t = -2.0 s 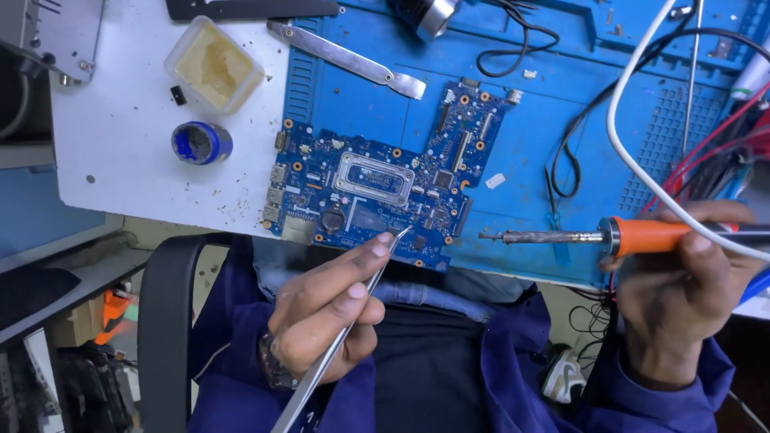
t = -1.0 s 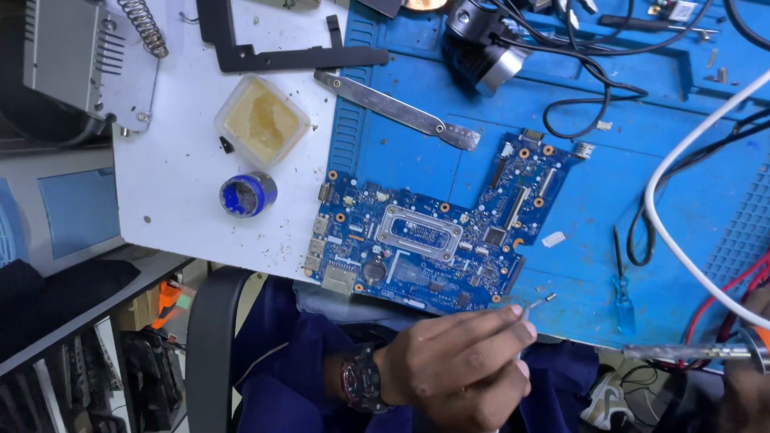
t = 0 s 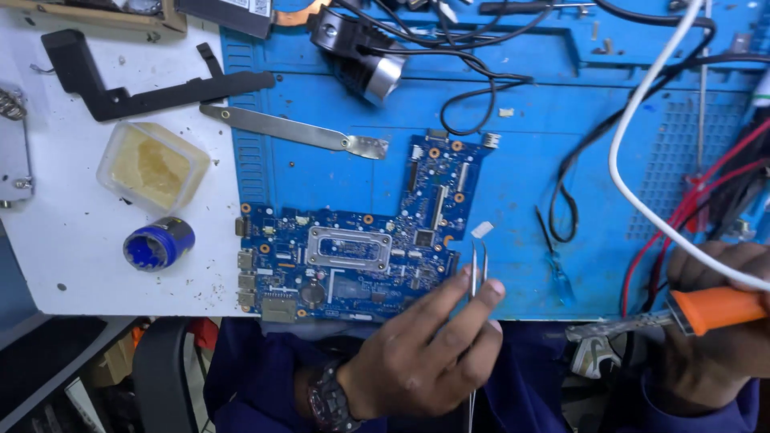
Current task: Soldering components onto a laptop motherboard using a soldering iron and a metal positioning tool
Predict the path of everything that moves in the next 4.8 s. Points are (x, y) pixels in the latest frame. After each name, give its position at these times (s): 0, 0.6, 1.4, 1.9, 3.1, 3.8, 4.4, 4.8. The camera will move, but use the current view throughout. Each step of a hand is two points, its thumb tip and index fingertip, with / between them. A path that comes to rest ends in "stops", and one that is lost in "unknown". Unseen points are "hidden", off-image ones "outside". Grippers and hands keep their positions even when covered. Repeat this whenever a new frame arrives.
orange-handled soldering iron: hidden outside outside (763, 367) (379, 237) (376, 249) (356, 270) (391, 261)
curved metal tweezers: (473, 337) (521, 298) (519, 290) stops
small metal connector component: hidden hidden hidden outside (194, 392) (190, 400) (189, 399) (195, 402)
left hand: (504, 334)/(496, 331) (541, 320)/(577, 315) (484, 309)/(501, 311) outside (191, 388)/(182, 387) (189, 396)/(180, 393) (186, 399)/(181, 389) (198, 399)/(188, 398)

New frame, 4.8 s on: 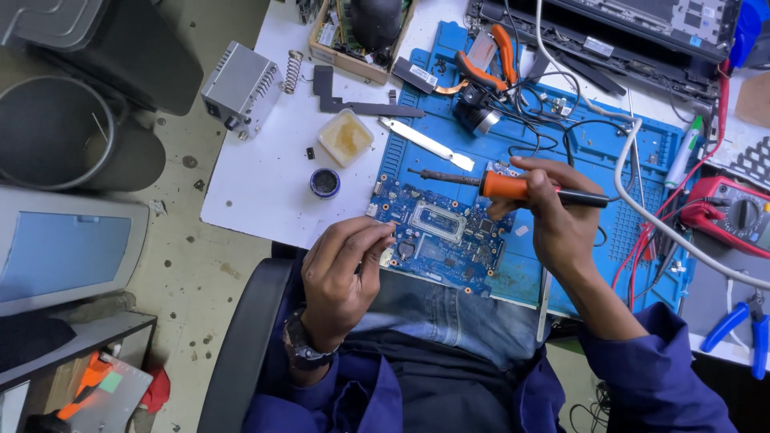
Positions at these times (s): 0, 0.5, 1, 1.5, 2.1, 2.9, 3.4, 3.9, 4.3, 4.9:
orange-handled soldering iron: (505, 188) (590, 213) (741, 271) (680, 251) (676, 247) stops
small metal connector component: (393, 231) (429, 247) (596, 204) (535, 153) (545, 154) (543, 154) (543, 156) stops
left hand: (393, 232)/(394, 225) (424, 247)/(427, 238) (580, 210)/(590, 192) (532, 155)/(534, 142) (539, 154)/(542, 147) (530, 153)/(541, 150) (524, 154)/(539, 153) (523, 155)/(539, 152) (521, 155)/(537, 154) (530, 160)/(538, 155)
right hand: (529, 173)/(508, 164) (607, 228)/(594, 201) outside/(759, 262) (718, 271)/(701, 250) (719, 263)/(690, 243) (721, 258)/(689, 240) stops

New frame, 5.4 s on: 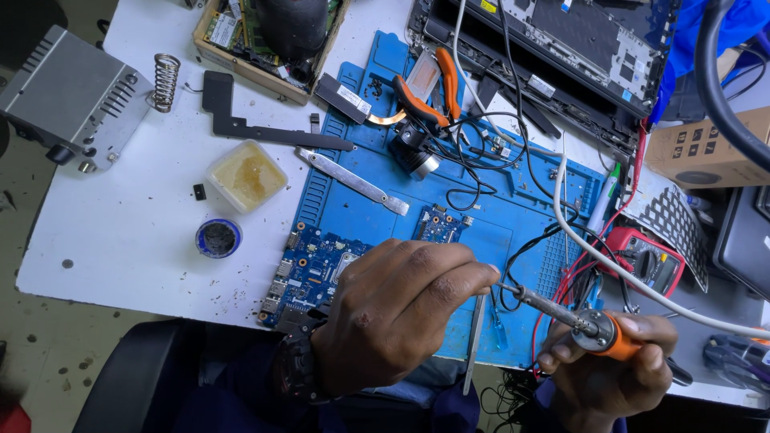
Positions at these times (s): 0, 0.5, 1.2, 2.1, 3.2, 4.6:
orange-handled soldering iron: (615, 337) (611, 336) (615, 342) (611, 342) (613, 355) (611, 354)
small metal connector component: (496, 283) (499, 282) (498, 287) (493, 284) (485, 279) (482, 275)
right hand: (651, 353)/(628, 333) (645, 355)/(624, 337) (652, 364)/(630, 344) (647, 366)/(632, 347) (617, 383)/(624, 358) (613, 385)/(621, 357)

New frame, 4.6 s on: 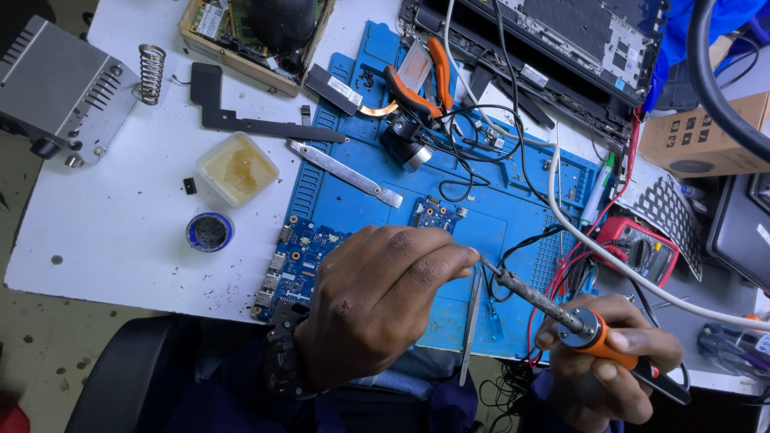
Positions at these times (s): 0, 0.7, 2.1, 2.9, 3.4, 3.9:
orange-handled soldering iron: (606, 340) (616, 333) (615, 332) (613, 318) (619, 330) (605, 318)
small metal connector component: (476, 262) (482, 284) (486, 290) (480, 290) (476, 289) (464, 283)
left hand: (475, 265)/(472, 256) (476, 284)/(482, 271) (478, 285)/(482, 278) outside (469, 287)/(473, 277) (462, 280)/(464, 270)
right hand: (608, 371)/(616, 343) (642, 347)/(625, 329) (689, 356)/(623, 320) (682, 337)/(618, 309) (698, 354)/(638, 324) (672, 349)/(615, 316)

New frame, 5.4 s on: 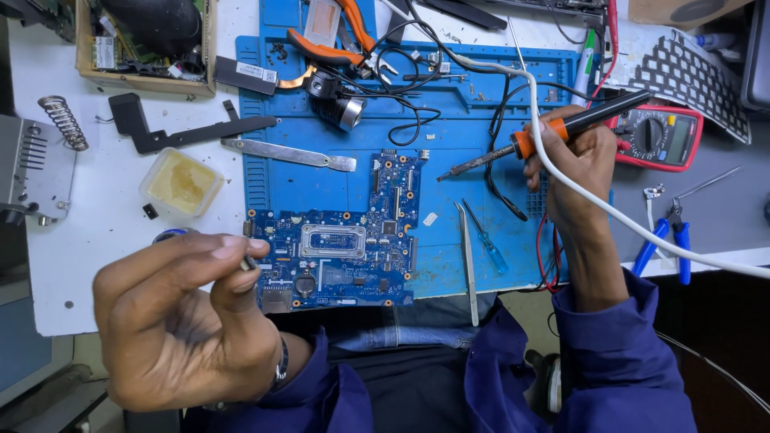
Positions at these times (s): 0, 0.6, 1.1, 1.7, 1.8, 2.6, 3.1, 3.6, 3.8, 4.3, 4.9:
orange-handled soldering iron: (539, 137) (525, 150) (540, 153) (558, 133) (554, 134) (578, 127) (569, 149) (565, 146) (564, 146) (556, 147) (543, 145)
small metal connector component: (249, 261) (239, 264) (234, 267) (240, 266) (239, 266) (247, 260) (244, 266) (236, 270) (243, 269) (250, 263) (257, 264)
left hand: (229, 249)/(223, 252) (219, 249)/(212, 256) (216, 253)/(206, 258) (223, 254)/(213, 257) (223, 254)/(213, 257) (234, 245)/(223, 251) (227, 250)/(216, 256) (220, 255)/(210, 259) (231, 259)/(217, 259) (238, 255)/(222, 253) (247, 255)/(229, 254)
right hand: (538, 121)/(535, 125) (524, 153)/(522, 145) (548, 156)/(541, 144) (566, 135)/(561, 123) (557, 138)/(551, 125) (590, 128)/(591, 124) (589, 127)/(584, 130) (593, 129)/(568, 133) (593, 124)/(569, 130) (571, 122)/(573, 144) (558, 132)/(544, 133)

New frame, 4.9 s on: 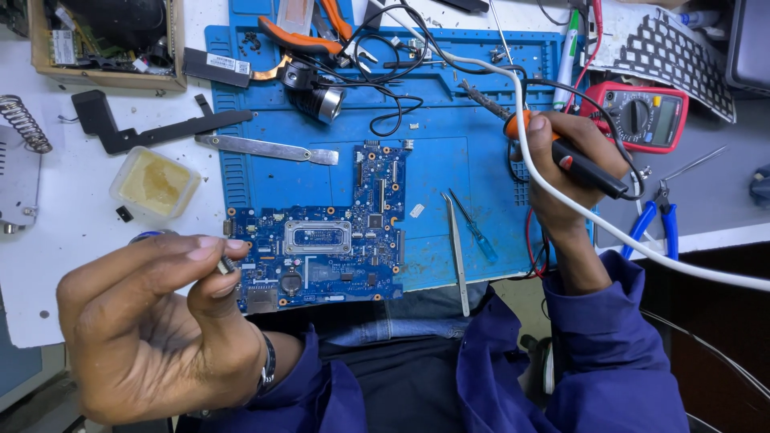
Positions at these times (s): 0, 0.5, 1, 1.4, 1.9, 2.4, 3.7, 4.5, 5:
orange-handled soldering iron: (527, 130) (546, 124) (534, 134) (543, 143) (524, 179) (486, 208) (513, 229) stops
small metal connector component: (226, 265) (226, 261) (233, 255) (231, 257) (265, 223) (288, 189) (326, 210) (331, 209) (334, 208)
left hand: (214, 256)/(196, 255) (215, 254)/(197, 252) (219, 248)/(204, 250) (217, 252)/(204, 254) (252, 211)/(246, 216) (287, 184)/(278, 178) (326, 208)/(320, 194) (328, 207)/(325, 193) (326, 208)/(331, 196)
right hand: (541, 116)/(528, 117) (557, 116)/(559, 112) (519, 123)/(527, 116) (530, 138)/(538, 127) (537, 184)/(528, 164) (499, 232)/(482, 194) (527, 245)/(509, 208) (530, 245)/(511, 206) (523, 246)/(511, 208)

